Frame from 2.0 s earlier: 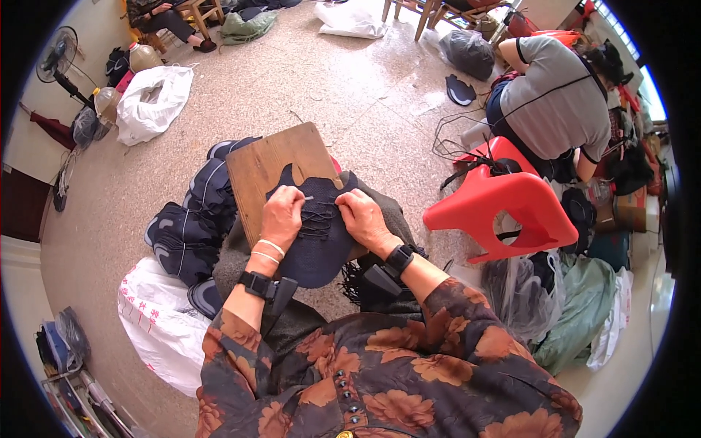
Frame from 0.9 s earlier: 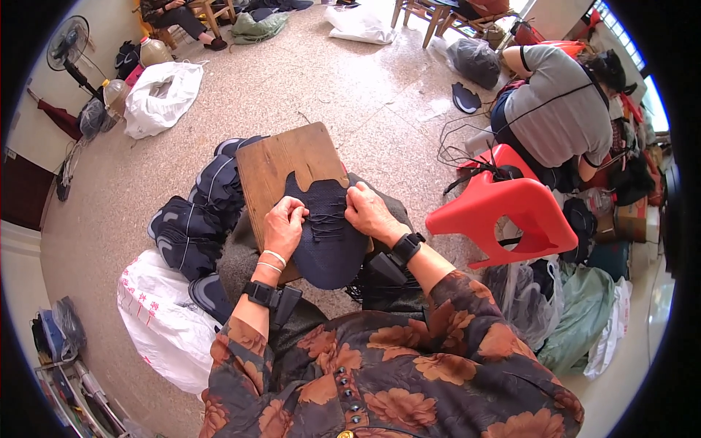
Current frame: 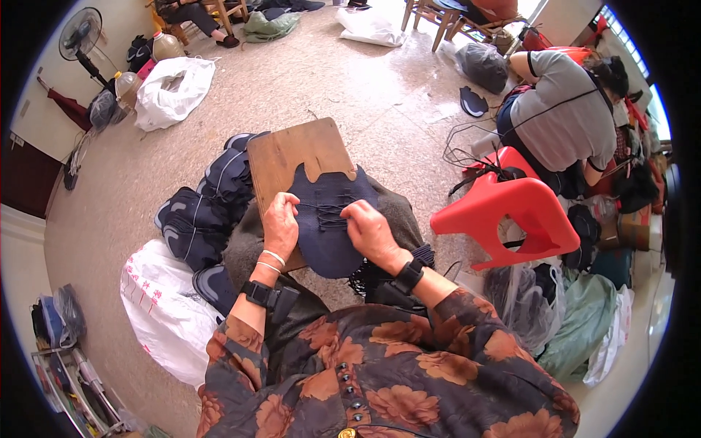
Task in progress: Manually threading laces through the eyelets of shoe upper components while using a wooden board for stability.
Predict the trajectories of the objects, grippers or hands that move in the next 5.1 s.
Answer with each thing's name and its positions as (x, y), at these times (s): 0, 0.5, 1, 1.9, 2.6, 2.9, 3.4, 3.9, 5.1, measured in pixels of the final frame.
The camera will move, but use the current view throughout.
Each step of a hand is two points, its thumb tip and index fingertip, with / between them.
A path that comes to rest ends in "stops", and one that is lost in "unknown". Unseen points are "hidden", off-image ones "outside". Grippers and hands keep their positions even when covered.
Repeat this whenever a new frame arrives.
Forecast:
left hand: (289, 201)/(294, 203) (314, 214)/(311, 214) (313, 214)/(310, 215) (330, 228)/(316, 217) (324, 232)/(312, 218) (324, 234)/(316, 220) (323, 229)/(315, 217) (327, 219)/(326, 214) (329, 217)/(325, 215)
right hand: (353, 218)/(347, 212) (322, 211)/(322, 205) (334, 226)/(329, 220) (349, 215)/(352, 214) (362, 219)/(358, 213) (330, 231)/(330, 226) (360, 222)/(357, 217) (362, 224)/(352, 212) (358, 222)/(352, 209)

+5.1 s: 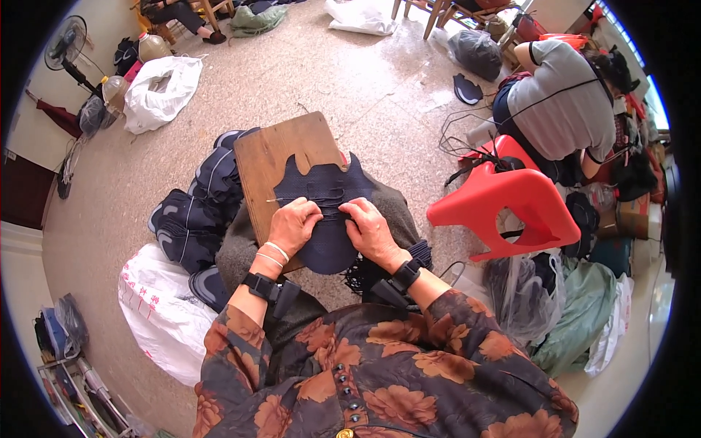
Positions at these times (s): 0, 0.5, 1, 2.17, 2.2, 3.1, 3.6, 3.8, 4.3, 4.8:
left hand: (321, 216)/(317, 214) (302, 217)/(298, 217) (301, 198)/(299, 194) (309, 208)/(305, 209) (310, 207)/(304, 208) (308, 202)/(304, 200) (296, 195)/(292, 194) (304, 189)/(298, 192) (287, 180)/(285, 178) (291, 193)/(291, 195)
right hand: (351, 220)/(344, 207) (351, 219)/(343, 207) (350, 212)/(344, 206) (352, 199)/(351, 195) (350, 199)/(349, 194) (345, 210)/(351, 189) (347, 208)/(347, 192) (349, 206)/(349, 194) (339, 197)/(336, 189) (331, 198)/(320, 189)

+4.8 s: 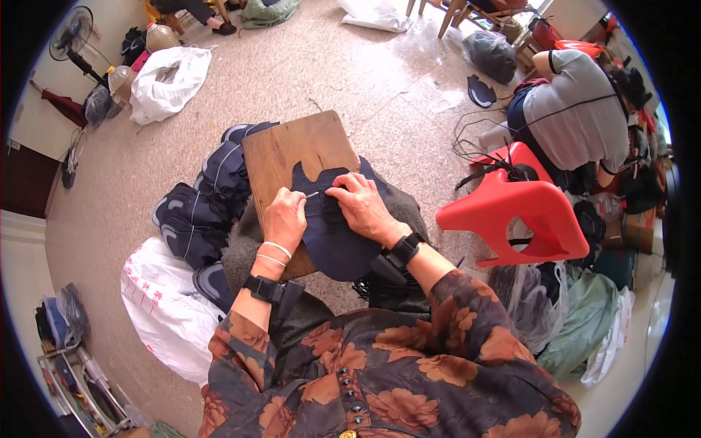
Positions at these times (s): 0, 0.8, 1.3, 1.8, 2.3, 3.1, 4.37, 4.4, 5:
left hand: (302, 196)/(301, 197) (306, 203)/(302, 206) (309, 207)/(309, 206) (317, 199)/(313, 201) (316, 203)/(311, 201) (311, 208)/(307, 205) stops
right hand: (343, 202)/(332, 193) (344, 205)/(331, 192) (338, 211)/(328, 192) (340, 210)/(334, 186) (340, 202)/(333, 192) (342, 200)/(338, 194) (340, 196)/(337, 193) (338, 198)/(334, 195) (359, 184)/(363, 183)

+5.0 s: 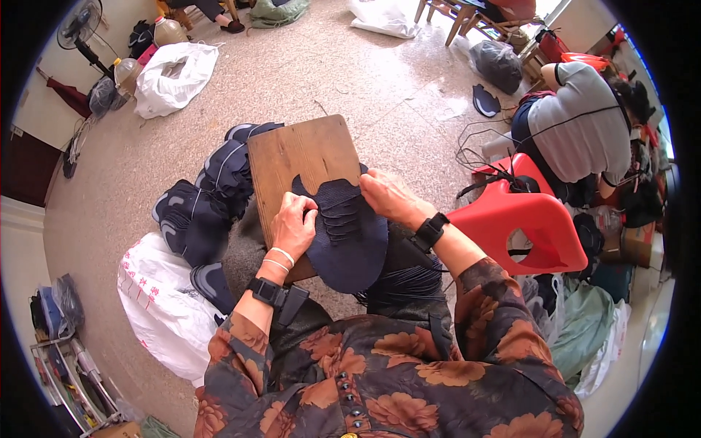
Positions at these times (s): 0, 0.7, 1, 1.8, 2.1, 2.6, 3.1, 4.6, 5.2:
left hand: (314, 211)/(312, 209) (340, 212)/(342, 203) (333, 212)/(336, 206) (335, 216)/(336, 214) (334, 216)/(336, 216) (335, 215)/(336, 214) (333, 214)/(335, 213) stops
right hand: (364, 190)/(367, 189) (348, 214)/(352, 211) (362, 208)/(353, 204) (350, 210)/(346, 214) (349, 212)/(345, 217) (349, 211)/(345, 216) (350, 210)/(343, 213) stops

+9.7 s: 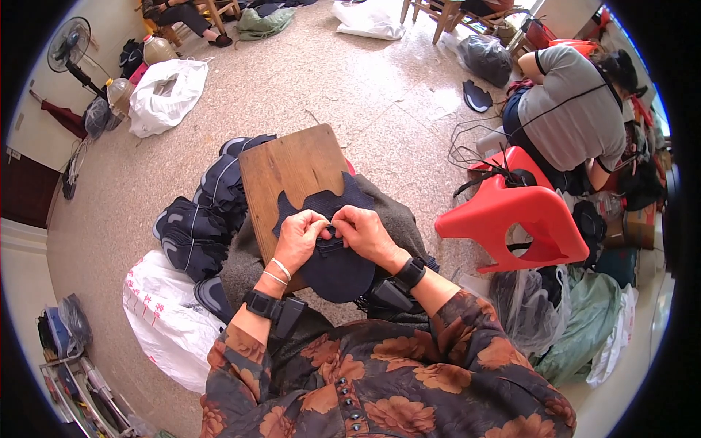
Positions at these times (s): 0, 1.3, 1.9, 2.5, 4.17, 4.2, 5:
right hand: (336, 221)/(337, 222) (343, 224)/(345, 224) (353, 224)/(349, 216) (350, 225)/(347, 215) (354, 219)/(352, 215) (354, 219)/(352, 215) (363, 220)/(364, 217)

